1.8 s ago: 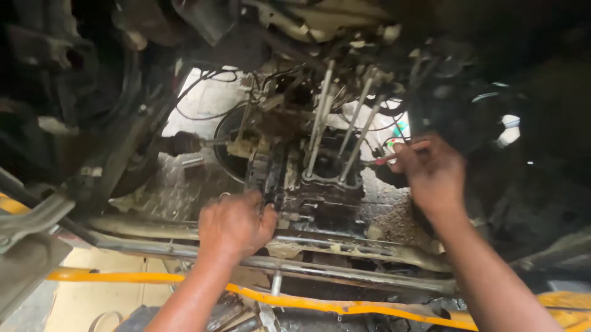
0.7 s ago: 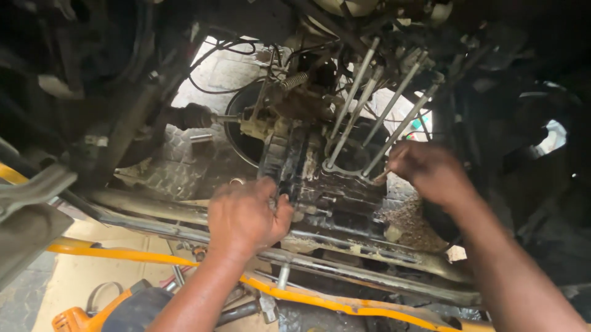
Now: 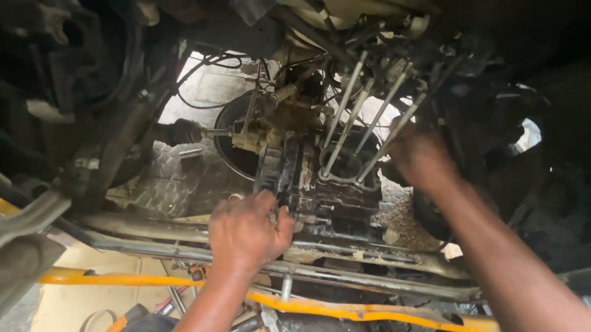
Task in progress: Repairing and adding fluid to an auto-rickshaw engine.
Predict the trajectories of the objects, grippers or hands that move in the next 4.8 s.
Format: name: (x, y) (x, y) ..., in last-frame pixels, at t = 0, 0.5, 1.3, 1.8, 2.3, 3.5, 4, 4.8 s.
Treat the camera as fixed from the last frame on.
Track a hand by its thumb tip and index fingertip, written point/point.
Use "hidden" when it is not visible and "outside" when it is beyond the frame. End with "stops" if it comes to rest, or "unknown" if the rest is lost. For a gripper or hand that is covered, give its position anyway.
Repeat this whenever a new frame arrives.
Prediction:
red and white toothbrush: hidden hidden (394, 153) (386, 160) (402, 167) (392, 199) (389, 200) (387, 202)
left hand: (283, 207)/(267, 212) (278, 208)/(265, 207) (264, 200)/(246, 198) (265, 219)/(253, 209) (270, 212)/(256, 214) (247, 189)/(240, 179) (218, 203)/(201, 196) (236, 141)/(224, 139)
right hand: (393, 146)/(392, 135) (389, 137)/(388, 130) (397, 132)/(406, 134) (395, 136)/(387, 149) (412, 158)/(404, 169) (402, 214)/(389, 201) (395, 211)/(387, 200) (396, 211)/(386, 202)

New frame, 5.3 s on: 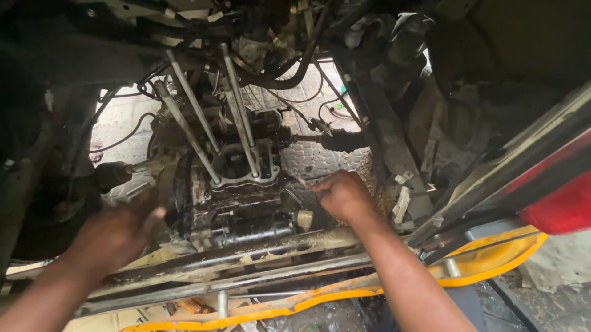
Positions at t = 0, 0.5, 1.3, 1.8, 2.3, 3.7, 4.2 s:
left hand: (159, 214)/(151, 193) (159, 185)/(155, 186) (168, 183)/(173, 165) (124, 184)/(132, 183) (163, 176)/(168, 172) (83, 181)/(114, 201) (161, 169)/(157, 158)

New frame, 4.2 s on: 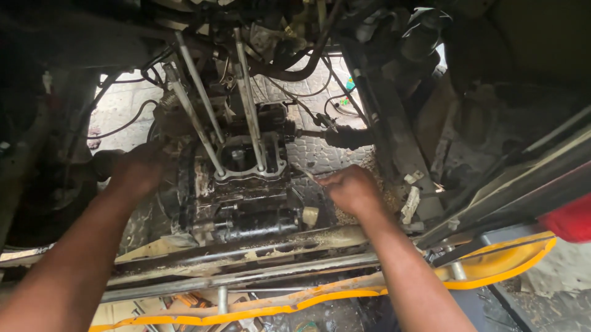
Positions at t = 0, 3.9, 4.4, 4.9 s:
red and white toothbrush: (319, 181) (233, 204) (237, 218) (237, 218)
finned engine flywheel fan: (170, 189) (159, 205) stops
right hand: (332, 188)/(320, 180) (255, 219)/(240, 208) unknown

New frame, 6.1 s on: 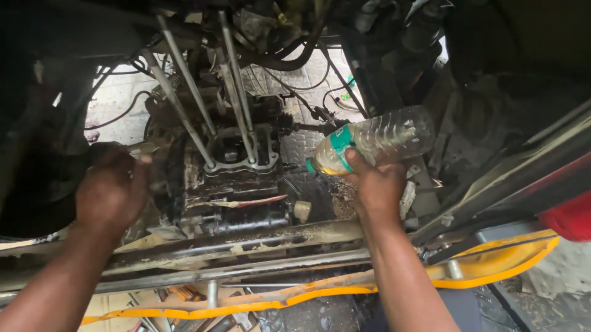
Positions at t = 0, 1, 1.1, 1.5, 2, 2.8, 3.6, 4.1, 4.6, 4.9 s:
left hand: (150, 158)/(143, 162) (151, 180)/(144, 186) (103, 196)/(116, 210) (68, 184)/(102, 206) (72, 180)/(101, 202) (79, 173)/(104, 201) (155, 169)/(144, 172) (94, 177)/(129, 199) (109, 174)/(131, 200) (112, 174)/(133, 203)
right hand: (350, 151)/(364, 135) (346, 153)/(358, 141) (346, 153)/(359, 140) (348, 151)/(363, 136) (347, 150)/(362, 137) (349, 150)/(362, 136) (340, 152)/(352, 142) (347, 149)/(364, 134) (351, 149)/(367, 133) (351, 149)/(370, 132)

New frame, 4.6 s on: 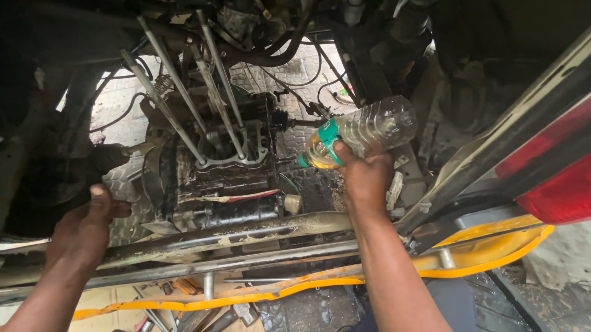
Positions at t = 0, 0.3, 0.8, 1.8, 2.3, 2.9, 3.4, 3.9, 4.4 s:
clear plastic bottle with green cap: (360, 132) (360, 132) (358, 131) (354, 127) (352, 136) (328, 96) (329, 90) (323, 91) (333, 93)
left hand: (98, 183)/(125, 208) (101, 183)/(127, 210) (102, 183)/(129, 211) (150, 159)/(151, 161) (111, 194)/(127, 209) (114, 186)/(125, 205) (110, 189)/(120, 209) (108, 187)/(117, 207) (109, 188)/(114, 209)
right hand: (337, 145)/(353, 127) (337, 144)/(356, 126) (336, 143)/(352, 124) (331, 143)/(346, 128) (330, 147)/(345, 134) (307, 107)/(328, 89) (306, 99)/(327, 83) (303, 102)/(319, 90) (313, 102)/(333, 95)

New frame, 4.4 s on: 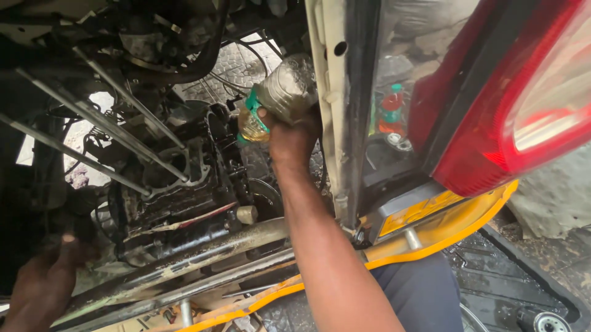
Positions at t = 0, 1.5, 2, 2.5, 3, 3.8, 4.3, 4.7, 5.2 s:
clear plastic bottle with green cap: (279, 98) (195, 92) (187, 86) (145, 114) (136, 120) (80, 156) (50, 168) (35, 161) (25, 143)
finned engine flywheel fan: (107, 218) (107, 228) (98, 236) (102, 234) (105, 236) (104, 239) (96, 245) (86, 245) (86, 240)
left hand: (69, 236)/(86, 253) (77, 244)/(99, 252) (67, 245)/(96, 265) (72, 243)/(99, 263) (73, 243)/(101, 263) (71, 247)/(101, 261) (65, 248)/(97, 264) (60, 254)/(90, 269) (81, 264)/(91, 270)
right hand: (260, 111)/(280, 100) (194, 123)/(189, 97) (190, 114)/(190, 91) (149, 154)/(136, 123) (141, 156)/(125, 126) (86, 195)/(69, 169) (64, 201)/(43, 179) (51, 196)/(30, 173) (40, 179)/(16, 156)

